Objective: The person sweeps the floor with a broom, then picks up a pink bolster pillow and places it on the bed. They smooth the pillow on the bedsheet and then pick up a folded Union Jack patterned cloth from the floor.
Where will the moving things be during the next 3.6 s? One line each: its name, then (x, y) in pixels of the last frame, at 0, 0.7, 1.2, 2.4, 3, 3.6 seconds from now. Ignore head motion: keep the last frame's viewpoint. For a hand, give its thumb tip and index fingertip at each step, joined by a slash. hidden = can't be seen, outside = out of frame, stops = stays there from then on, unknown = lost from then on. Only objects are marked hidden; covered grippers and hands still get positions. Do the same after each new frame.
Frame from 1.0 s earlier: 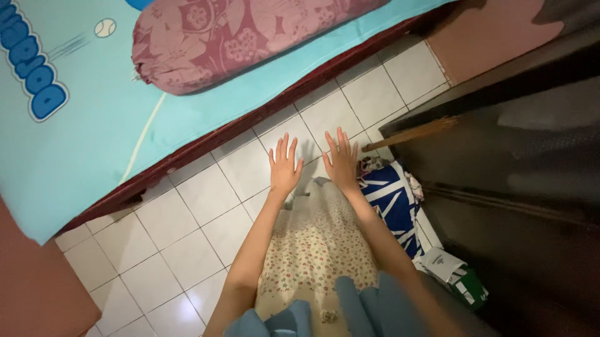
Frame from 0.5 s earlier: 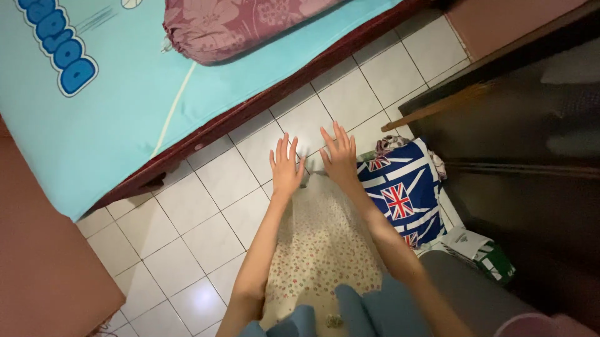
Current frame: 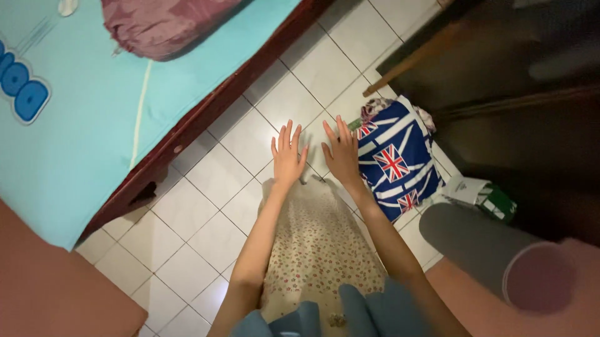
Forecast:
blue Union Jack patterned pillow: (396, 161) (396, 161) (396, 161) (387, 161) (391, 177) (404, 166)
left hand: (307, 148)/(301, 127) (370, 162)/(365, 144) (411, 158)/(408, 145) (406, 143)/(413, 132) (384, 162)/(384, 153) (383, 165)/(381, 157)
right hand: (323, 143)/(323, 121) (392, 161)/(395, 143) (440, 162)/(442, 149) (419, 145)/(418, 154) (405, 167)/(404, 179) (408, 170)/(413, 160)

